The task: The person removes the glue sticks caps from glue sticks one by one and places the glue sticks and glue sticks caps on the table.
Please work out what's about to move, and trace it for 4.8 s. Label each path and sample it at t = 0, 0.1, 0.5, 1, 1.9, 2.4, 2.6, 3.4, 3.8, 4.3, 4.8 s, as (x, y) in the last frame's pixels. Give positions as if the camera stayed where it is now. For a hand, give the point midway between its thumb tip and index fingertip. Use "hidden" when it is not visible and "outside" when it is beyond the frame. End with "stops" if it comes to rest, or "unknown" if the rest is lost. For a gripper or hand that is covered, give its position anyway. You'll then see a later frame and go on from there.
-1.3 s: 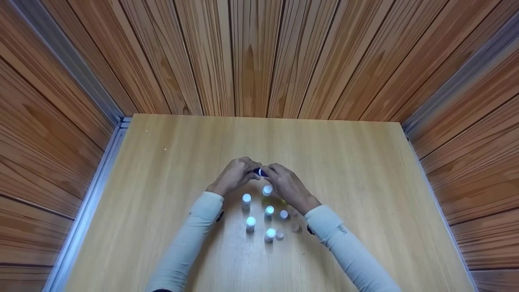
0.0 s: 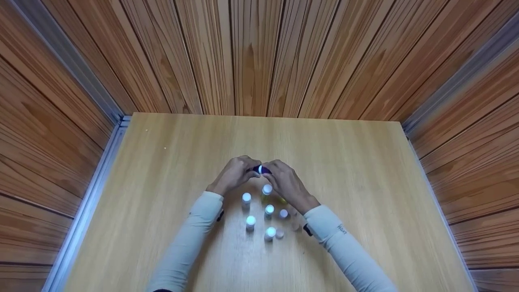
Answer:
purple glue stick with white tip: (256, 169) (256, 169) (257, 169) (252, 170) (246, 176) stops
purple glue stick cap: (265, 170) (265, 172) (266, 171) (278, 164) (287, 179) (286, 184) stops
left hand: (266, 171) (265, 171) (265, 172) (260, 172) (254, 177) (253, 180) stops
right hand: (266, 171) (266, 172) (268, 171) (282, 163) (290, 178) stops

